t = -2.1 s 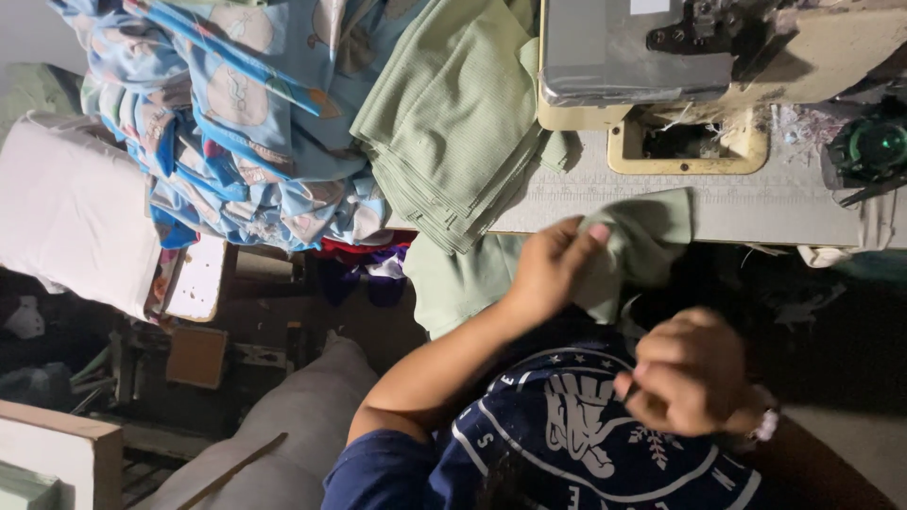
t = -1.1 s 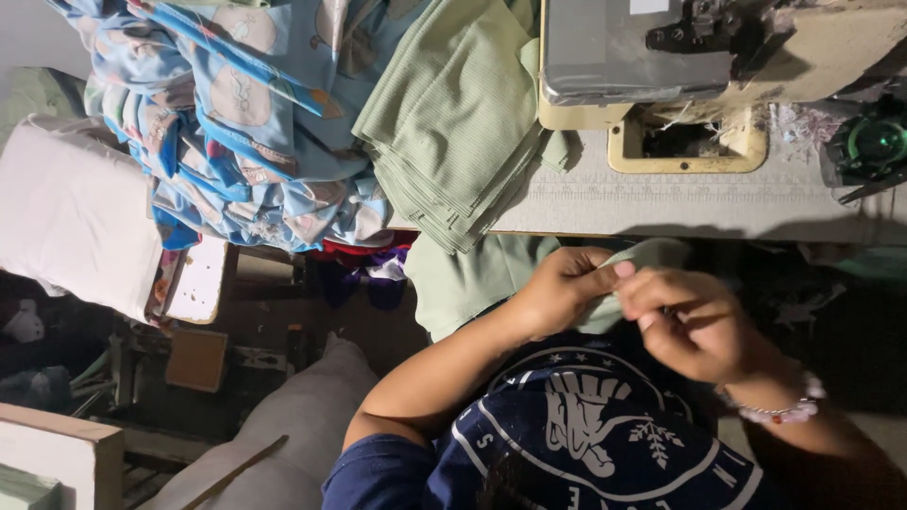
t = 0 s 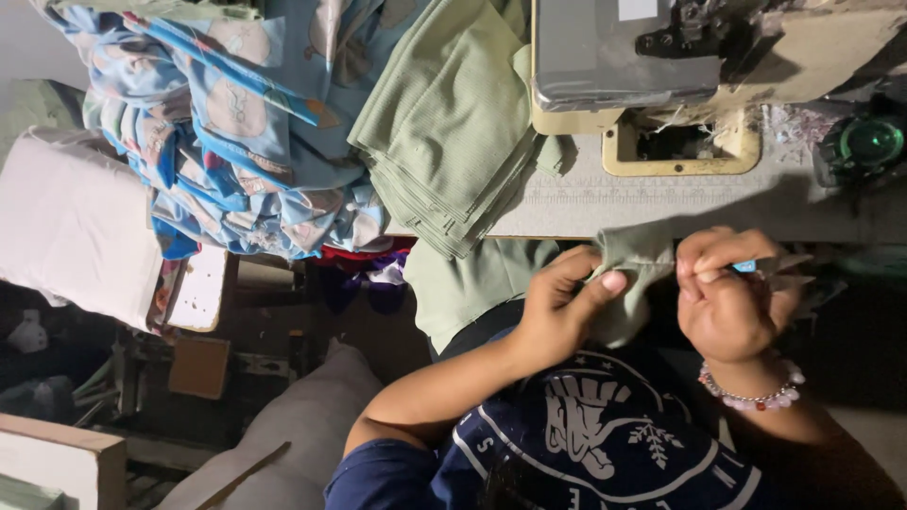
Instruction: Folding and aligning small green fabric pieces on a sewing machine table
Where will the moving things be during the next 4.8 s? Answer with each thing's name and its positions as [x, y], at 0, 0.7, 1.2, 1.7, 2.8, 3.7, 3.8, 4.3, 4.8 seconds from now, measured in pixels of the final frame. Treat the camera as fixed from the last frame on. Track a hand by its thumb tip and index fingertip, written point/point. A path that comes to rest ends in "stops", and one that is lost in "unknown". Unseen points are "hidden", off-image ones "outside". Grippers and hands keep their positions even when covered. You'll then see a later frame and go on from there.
small light green fabric piece: [628, 276] [581, 257] [528, 309] hidden hidden hidden hidden hidden hidden
small light green fabric piece: hidden hidden hidden hidden [610, 242] [586, 263] [585, 263] [597, 271] [599, 283]
small thread snips: [743, 268] [696, 303] [601, 272] hidden [695, 268] [612, 299] [612, 299] [606, 300] [681, 287]
left hand: [618, 276]/[611, 292] [589, 285]/[582, 259] [441, 288]/[446, 267] [480, 312]/[475, 285] [558, 263]/[567, 255] [577, 265]/[569, 282] [576, 265]/[569, 282] [589, 270]/[580, 285] [594, 305]/[598, 293]
right hand: [708, 272]/[708, 276] [623, 307]/[645, 286] [607, 281]/[595, 264] [648, 339]/[620, 304] [637, 276]/[672, 196] [603, 304]/[612, 292] [602, 305]/[614, 291] [599, 307]/[609, 290] [621, 291]/[620, 254]

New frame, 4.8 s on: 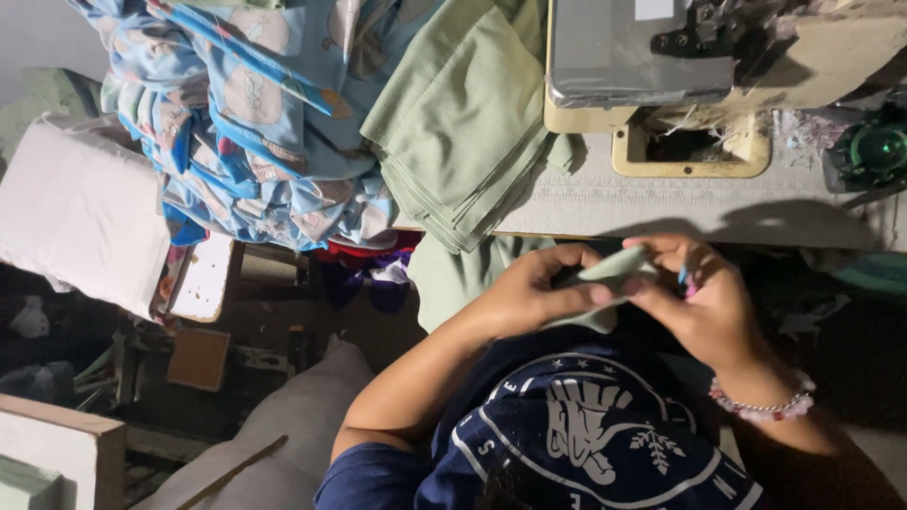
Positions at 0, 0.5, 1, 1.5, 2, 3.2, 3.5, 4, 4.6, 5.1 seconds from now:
small light green fabric piece: [607, 276] [598, 271] [597, 272] [610, 274] [610, 267] [613, 266] [599, 252] [598, 278] stops
small thread snips: [687, 282] [639, 284] [637, 286] [634, 301] hidden [668, 307] [678, 290] [697, 262] [636, 284] [636, 285]
left hand: [601, 296]/[605, 286] [596, 258]/[587, 281] [594, 260]/[589, 282] [605, 270]/[597, 287] [594, 235]/[575, 253] [621, 275]/[600, 293] [601, 252]/[582, 274] [604, 275]/[596, 287] [595, 265]/[586, 282] [597, 266]/[578, 291]
right hand: [628, 285]/[628, 249] [633, 292]/[645, 276] [629, 293]/[642, 279] [622, 305]/[636, 285] [649, 394]/[676, 386] [644, 291]/[642, 301] [634, 344]/[637, 357] [650, 258]/[657, 258] [625, 290]/[640, 276] [626, 294]/[643, 281]

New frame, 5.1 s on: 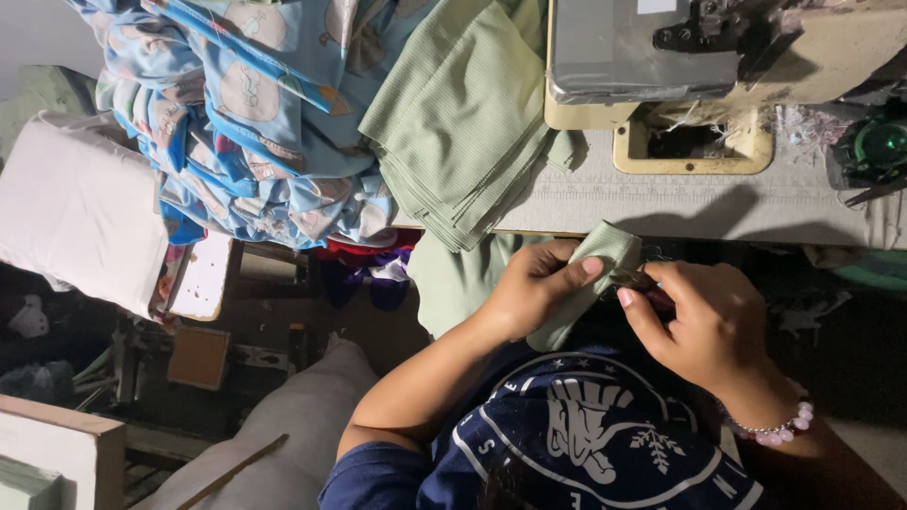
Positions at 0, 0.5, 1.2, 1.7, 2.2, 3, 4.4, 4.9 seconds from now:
small light green fabric piece: [592, 275] [593, 276] [631, 279] [602, 282] [597, 282] [589, 291] [606, 255] [608, 255]
small thread snips: [638, 282] [637, 283] [651, 291] [662, 297] [676, 311] [702, 286] [649, 286] [655, 284]
left hand: [598, 263]/[579, 288] [602, 264]/[584, 289] [620, 256]/[604, 285] [603, 254]/[588, 281] [615, 259]/[590, 287] [610, 274]/[592, 288] [599, 287]/[586, 298] [600, 287]/[593, 297]
right hand: [627, 291]/[644, 278] [625, 289]/[636, 276] [647, 368]/[695, 380] [626, 277]/[633, 256] [634, 304]/[633, 306] [666, 282]/[668, 284] [637, 293]/[648, 277] [643, 290]/[655, 276]

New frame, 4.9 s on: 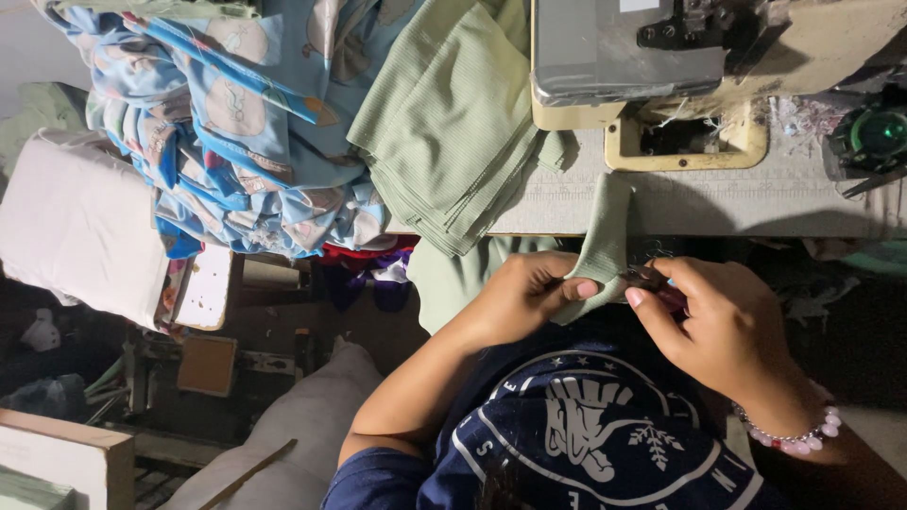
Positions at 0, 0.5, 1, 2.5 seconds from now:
small light green fabric piece: [601, 255] [601, 258] [628, 269] [597, 305]
small thread snips: [651, 283] [650, 283] [631, 301] [652, 333]
left hand: [593, 288]/[588, 298] [594, 289]/[589, 298] [610, 260]/[598, 285] [624, 262]/[608, 290]
right hand: [638, 289]/[650, 274] [638, 291]/[652, 276] [618, 307]/[629, 291] [613, 326]/[610, 341]

